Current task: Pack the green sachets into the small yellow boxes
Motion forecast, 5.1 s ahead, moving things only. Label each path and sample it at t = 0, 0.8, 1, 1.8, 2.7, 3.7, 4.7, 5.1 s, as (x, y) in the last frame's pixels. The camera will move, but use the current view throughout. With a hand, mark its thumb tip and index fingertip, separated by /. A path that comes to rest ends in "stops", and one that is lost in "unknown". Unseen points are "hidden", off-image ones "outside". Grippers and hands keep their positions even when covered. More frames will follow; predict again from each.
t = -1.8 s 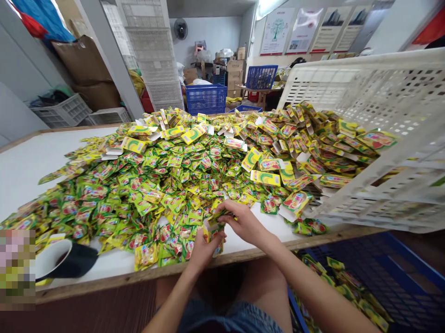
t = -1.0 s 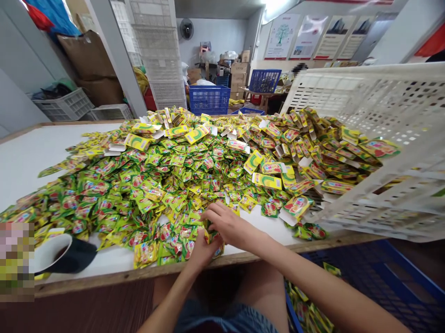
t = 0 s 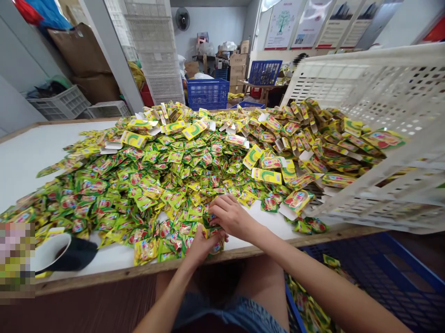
small yellow box: (214, 240) (215, 239) (214, 240) (215, 238) (217, 242) (218, 242) (221, 235) (223, 235)
left hand: (225, 231)/(221, 230) (227, 233)/(225, 231) (227, 232)/(224, 230) (228, 235)/(228, 234) (226, 233)/(223, 231) (226, 231)/(225, 230) (226, 232)/(224, 220) (225, 231)/(222, 220)
right hand: (212, 219)/(212, 217) (216, 221)/(221, 216) (214, 221)/(220, 217) (218, 229)/(222, 227) (215, 224)/(221, 226) (218, 221)/(219, 219) (223, 226)/(219, 221) (221, 228)/(217, 226)

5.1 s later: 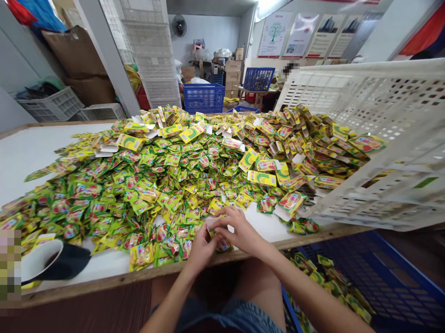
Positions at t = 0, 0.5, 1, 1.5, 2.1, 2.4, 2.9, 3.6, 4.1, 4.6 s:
small yellow box: (261, 179) (261, 179) (261, 179) (261, 179) (261, 179) (261, 179) (261, 179) (261, 179) (259, 180) (210, 234)
right hand: (218, 231)/(214, 229) (230, 229)/(226, 225) (228, 232)/(224, 228) (229, 227)/(224, 225) (231, 227)/(226, 226) (232, 229)/(227, 227) (232, 234)/(230, 229) (281, 214)/(277, 200) (255, 192)/(254, 188) (265, 206)/(262, 197)

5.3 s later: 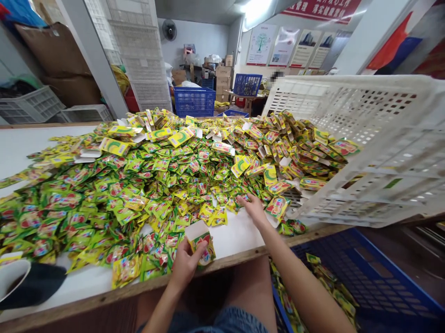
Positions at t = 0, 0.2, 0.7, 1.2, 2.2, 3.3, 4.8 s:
bunch of green sachets: (240, 205) (237, 204) (228, 220) (216, 227) (213, 225) (214, 218) (213, 229)
left hand: (206, 243)/(204, 233) (209, 244)/(206, 234) (204, 241)/(206, 233) (200, 236)/(203, 229) (220, 237)/(217, 227) stops

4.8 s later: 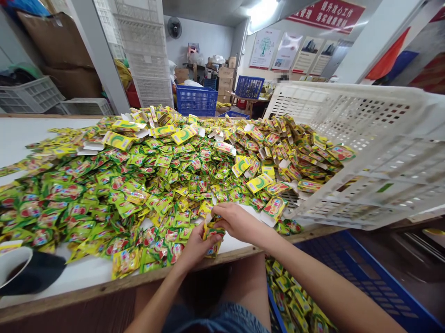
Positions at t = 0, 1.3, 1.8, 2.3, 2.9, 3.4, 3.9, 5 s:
left hand: (222, 234)/(220, 225) (221, 234)/(216, 224) (221, 232)/(216, 224) (217, 228)/(216, 223) (214, 228)/(209, 217) (212, 230)/(213, 231) (211, 231)/(213, 227) (208, 234)/(211, 232)
right hand: (218, 222)/(217, 222) (212, 224)/(215, 216) (210, 220)/(214, 222) (214, 221)/(217, 217) (215, 229)/(214, 225) (219, 228)/(216, 227) (216, 229)/(212, 227) (276, 216)/(263, 207)

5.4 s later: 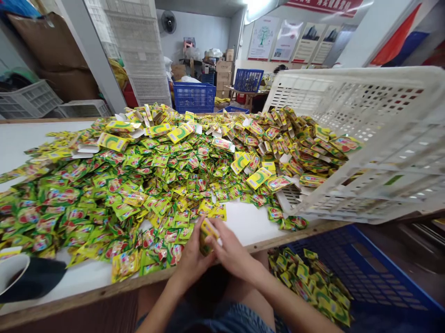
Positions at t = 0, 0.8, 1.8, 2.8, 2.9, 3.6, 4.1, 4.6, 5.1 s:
small yellow box: (209, 233) (186, 229) (184, 239) (199, 240) (201, 244) (207, 252) (212, 242) (217, 239) (217, 237)
bunch of green sachets: (234, 195) (232, 198) (209, 210) (211, 216) (208, 219) (207, 229) (216, 222) (219, 223) hidden
left hand: (215, 245)/(203, 218) (198, 234)/(196, 219) (195, 233)/(195, 221) (212, 237)/(213, 228) (215, 240)/(217, 231) (220, 245)/(218, 246) (223, 238)/(220, 227) (220, 225)/(221, 226) (222, 233)/(221, 223)
right hand: (213, 230)/(208, 219) (233, 199)/(238, 194) (210, 209)/(210, 203) (208, 213)/(212, 211) (207, 217)/(212, 217) (203, 224)/(206, 216) (219, 217)/(219, 221) (226, 216)/(221, 217) (218, 230)/(218, 232)

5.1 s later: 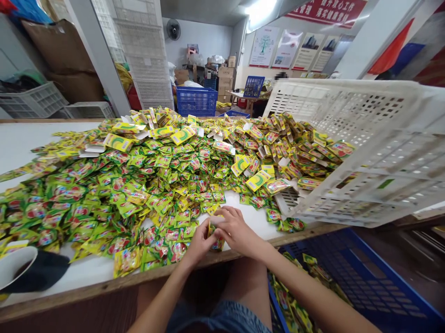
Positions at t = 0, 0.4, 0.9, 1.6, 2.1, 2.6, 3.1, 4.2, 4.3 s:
small yellow box: (258, 179) (258, 179) (258, 179) (258, 179) (258, 179) (247, 184) (197, 225) stops
green sachet: hidden hidden hidden hidden hidden hidden (242, 200) (237, 207) (230, 207)
left hand: (221, 231)/(221, 222) (215, 231)/(212, 221) (213, 230)/(215, 226) (211, 229)/(213, 227) (210, 231)/(211, 227) (206, 229)/(205, 220) (205, 230)/(202, 225) stops
right hand: (217, 228)/(217, 231) (223, 227)/(219, 224) (218, 228)/(215, 226) (218, 226)/(214, 225) (267, 214)/(264, 208) (242, 196)/(240, 192) (236, 206)/(232, 204) (237, 208)/(240, 204) (229, 209)/(232, 206)

